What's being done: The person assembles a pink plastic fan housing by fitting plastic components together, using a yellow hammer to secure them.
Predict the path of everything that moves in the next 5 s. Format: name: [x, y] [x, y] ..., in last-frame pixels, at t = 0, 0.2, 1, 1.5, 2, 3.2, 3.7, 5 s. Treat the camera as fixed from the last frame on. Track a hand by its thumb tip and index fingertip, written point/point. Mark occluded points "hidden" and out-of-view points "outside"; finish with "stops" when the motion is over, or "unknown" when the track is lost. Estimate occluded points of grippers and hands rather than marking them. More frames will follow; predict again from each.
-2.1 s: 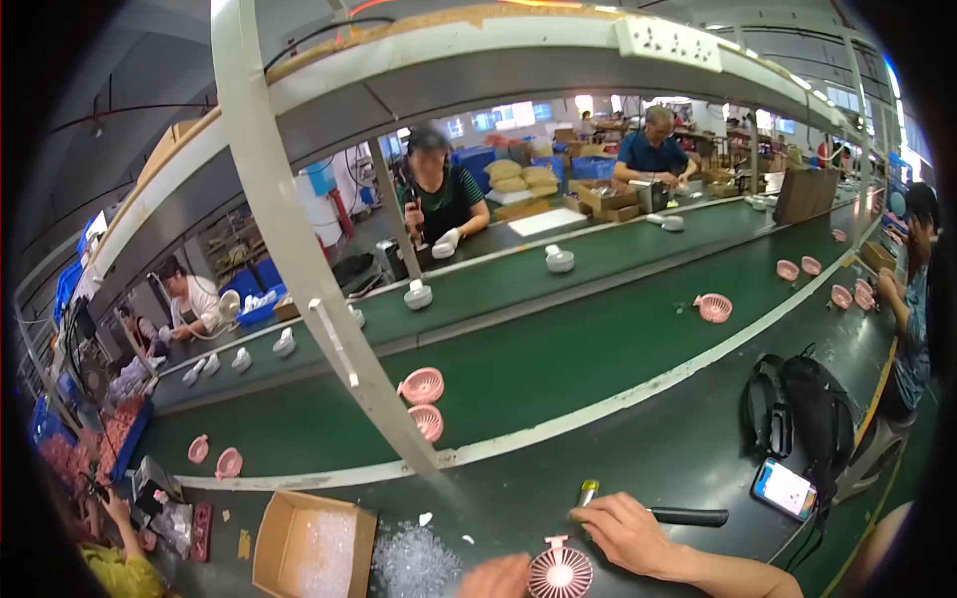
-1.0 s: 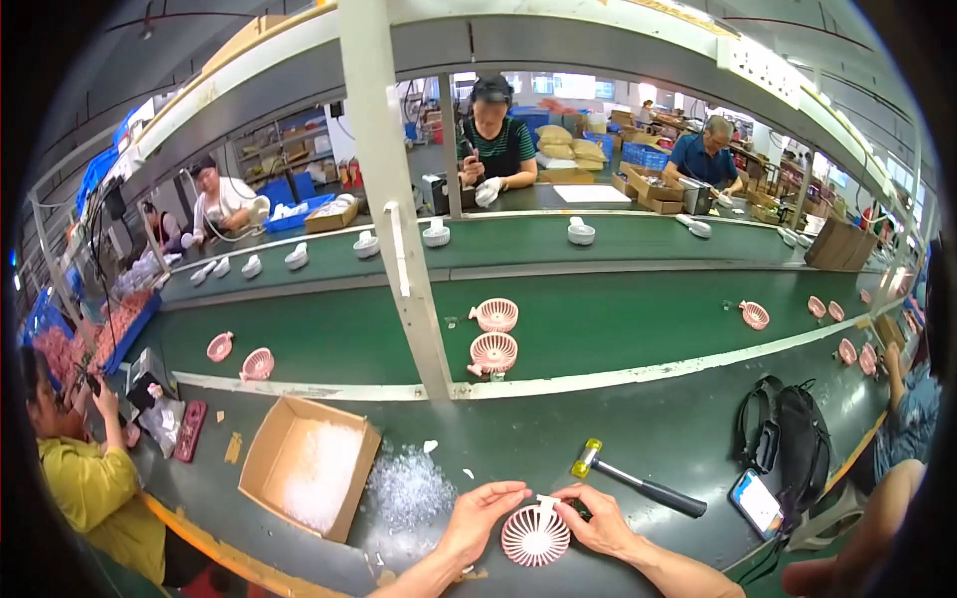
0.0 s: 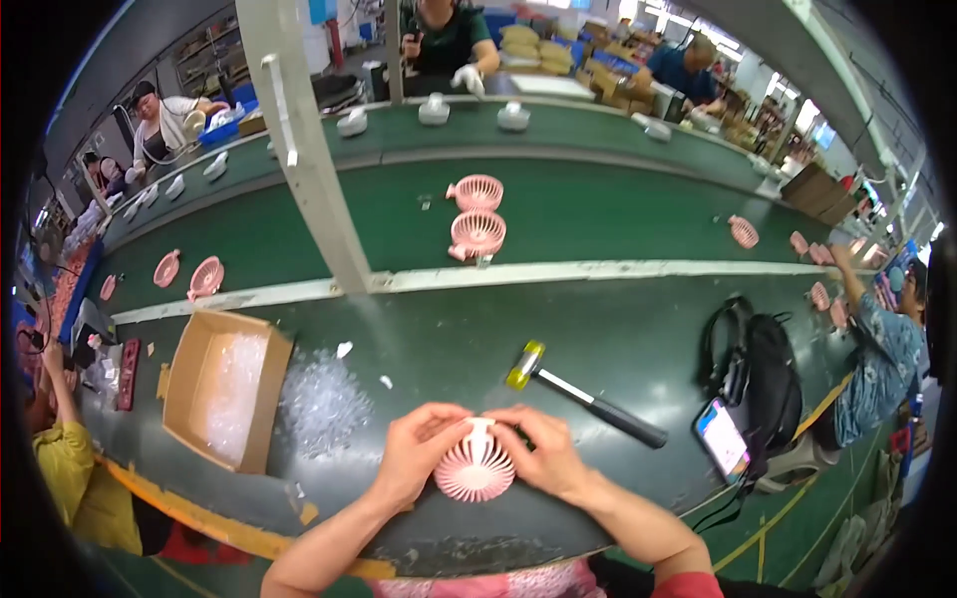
pink fan housing: [476, 465] [483, 470] [486, 474] [499, 323] [669, 256] stops
pink fan housing: [478, 233] [478, 233] [478, 233] [478, 233] [593, 230] [459, 327] [478, 411] [436, 393]
left hand: [464, 425]/[467, 414] [472, 424]/[476, 413] [460, 415]/[464, 406] [450, 401]/[447, 380] [480, 416]/[481, 397] [444, 388]/[443, 377] [491, 447]/[505, 439] [465, 417]/[467, 405]
right hand: [491, 432]/[490, 415] [508, 432]/[513, 418] [497, 420]/[498, 406] [523, 294]/[526, 287] [554, 223]/[564, 206] [499, 346]/[483, 332] [518, 416]/[504, 400] [492, 410]/[490, 391]

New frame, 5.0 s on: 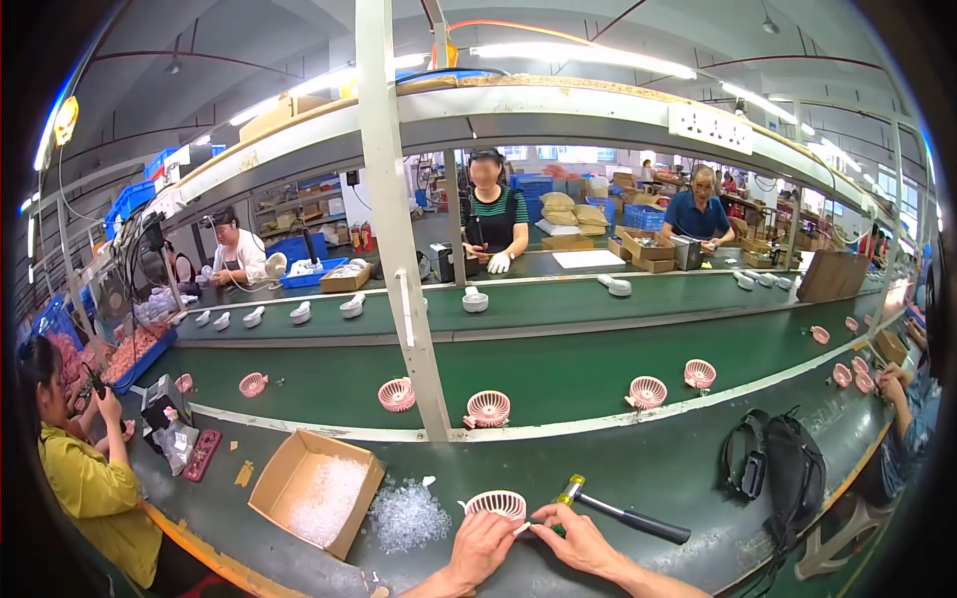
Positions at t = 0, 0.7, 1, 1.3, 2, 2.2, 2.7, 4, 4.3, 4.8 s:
pink fan housing: [496, 510] [503, 564] [527, 554] [542, 554] [537, 556] [539, 552] [539, 552] [539, 548] [540, 554] [542, 543]
left hand: [517, 532]/[519, 522] [535, 543]/[540, 536] [534, 533]/[527, 509] [546, 571]/[541, 541] [541, 577]/[537, 546] [545, 576]/[540, 548] [539, 581]/[536, 537] [538, 578]/[538, 549] [538, 583]/[539, 555] [537, 571]/[546, 538]
right hand: [538, 525]/[537, 512] [548, 536]/[545, 532] [555, 525]/[559, 524] [552, 525]/[558, 523] [546, 532]/[552, 528] [549, 526]/[554, 525] [549, 525]/[555, 523] [559, 525]/[562, 520] [559, 531]/[560, 525] [615, 512]/[615, 498]

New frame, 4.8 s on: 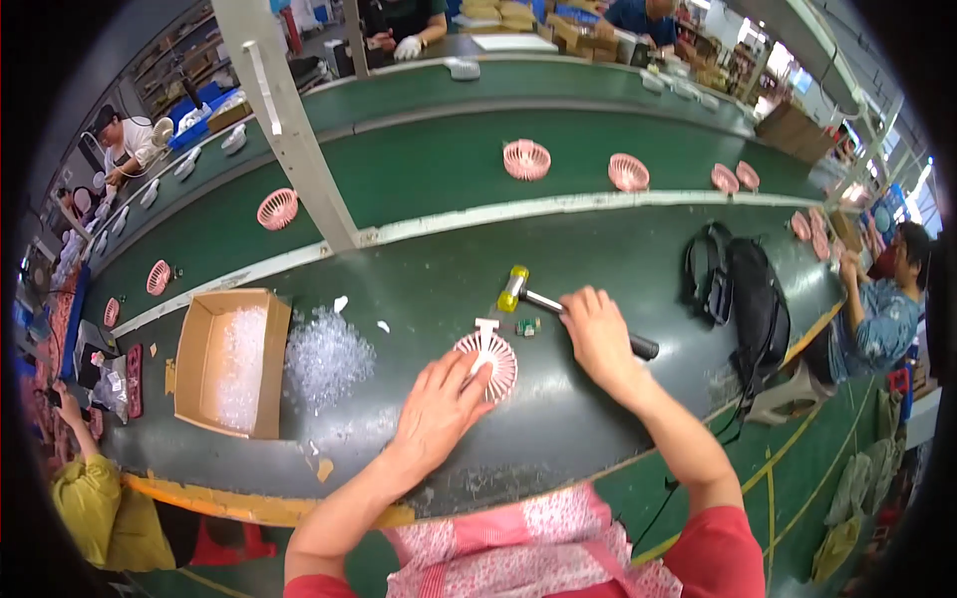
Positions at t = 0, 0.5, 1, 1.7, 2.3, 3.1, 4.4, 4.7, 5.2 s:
pink fan housing: [486, 366] [487, 363] [486, 368] [481, 370] [462, 386] [467, 378] [476, 396] [468, 383] [461, 391]
yellow-headed hammer with black grip: [576, 315] [550, 333] [596, 326] [602, 321] stops
left hand: [487, 401]/[490, 359] [496, 401]/[491, 362] [363, 323]/[359, 314] [360, 325]/[358, 321] [358, 338]/[364, 314] [382, 334]/[380, 322] [448, 358]/[448, 350] [432, 338]/[443, 331] [431, 344]/[440, 332]
right hand: [566, 319]/[566, 302] [547, 347]/[539, 318] [561, 330]/[555, 299] [507, 339]/[495, 318] [482, 350]/[474, 340] [482, 338]/[481, 330] [479, 354]/[474, 341] [479, 340]/[476, 326] [475, 353]/[471, 336]

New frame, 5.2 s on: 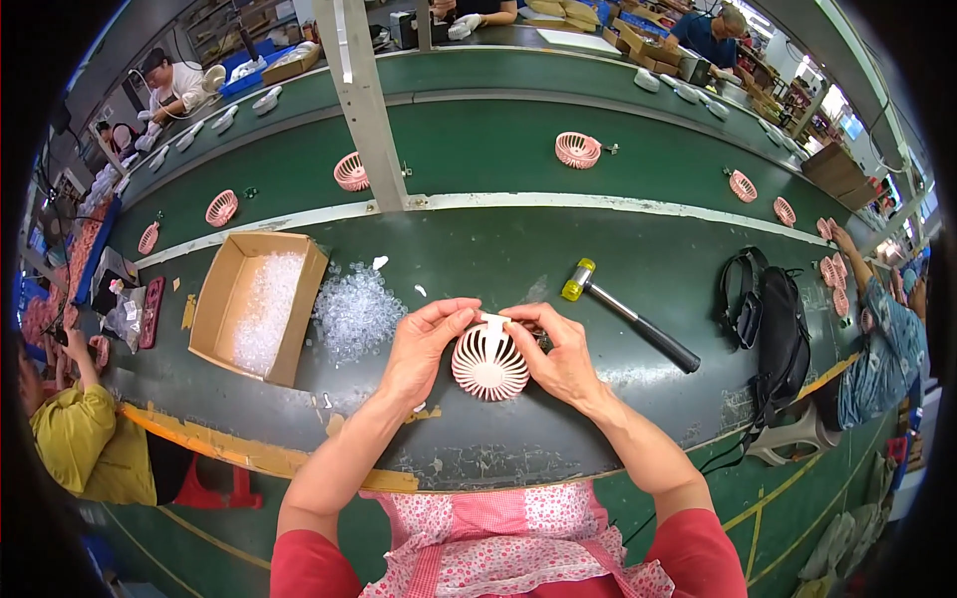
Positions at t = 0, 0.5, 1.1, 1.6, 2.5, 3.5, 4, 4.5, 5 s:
pink fan housing: [490, 362] [548, 340] [589, 378] [531, 362] [578, 242] [734, 182] stops
pink fan housing: [353, 172] [353, 172] [353, 172] [353, 172] [353, 172] [512, 244] [480, 319] [470, 334] [470, 343]
left hand: [466, 312]/[477, 303] [478, 325]/[488, 303] [470, 330]/[469, 318] [469, 319]/[474, 311] [474, 311]/[468, 285] [508, 338]/[492, 280] [505, 353]/[513, 316] [513, 350]/[520, 333] [520, 349]/[526, 333]
right hand: [509, 328]/[507, 311] [515, 315]/[515, 302] [499, 325]/[495, 316] [509, 324]/[512, 313] [560, 231]/[561, 225] [513, 288]/[512, 277] [516, 343]/[527, 310] [512, 346]/[517, 312] [539, 331]/[527, 311]

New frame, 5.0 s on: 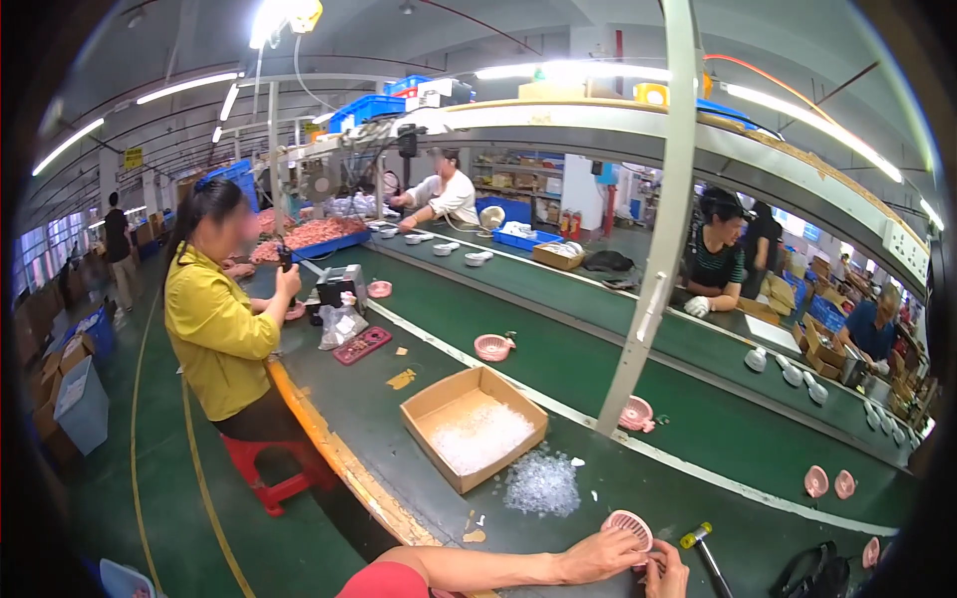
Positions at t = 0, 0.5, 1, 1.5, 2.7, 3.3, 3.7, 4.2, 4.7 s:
pink fan housing: [627, 534] [619, 524] [633, 515] [645, 530] [631, 512] [632, 516] [632, 518] stops
left hand: [630, 565]/[641, 556] [631, 557]/[640, 547] [622, 547]/[630, 541] [627, 559]/[628, 554] [624, 545]/[627, 537] [627, 543]/[633, 535] [627, 546]/[634, 536] [627, 547]/[631, 536] [618, 554]/[628, 546]
right hand: [653, 557]/[653, 541] [648, 557]/[643, 554] [641, 550]/[640, 545] [638, 563]/[640, 556] [631, 559]/[635, 556] [626, 562]/[632, 558] [626, 565]/[631, 560] [620, 569]/[626, 564] [625, 560]/[632, 553]

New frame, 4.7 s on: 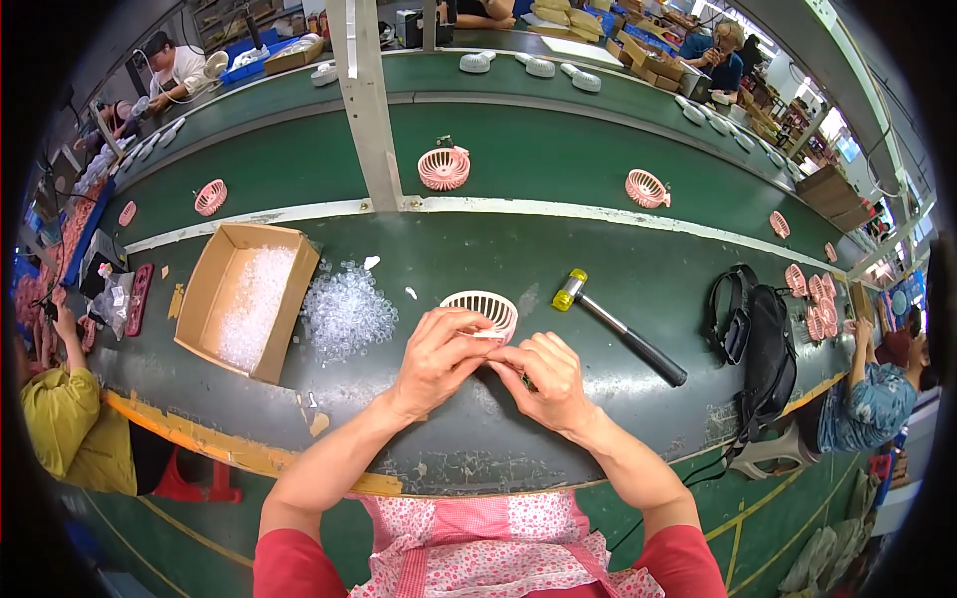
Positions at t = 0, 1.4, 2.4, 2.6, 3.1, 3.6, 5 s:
pink fan housing: [478, 318] [487, 371] [489, 359] [491, 359] [488, 356] [489, 365] [473, 366]
left hand: [484, 357]/[488, 345] [484, 339]/[475, 315] [500, 398]/[493, 355] [502, 398]/[496, 355] [496, 392]/[499, 354] [459, 344]/[470, 328] [458, 320]/[465, 312]
right hand: [496, 364]/[498, 354] [507, 340]/[511, 332] [516, 328]/[519, 320] [516, 332]/[518, 320] [589, 316]/[592, 295] [590, 312]/[592, 288] [495, 334]/[495, 321]

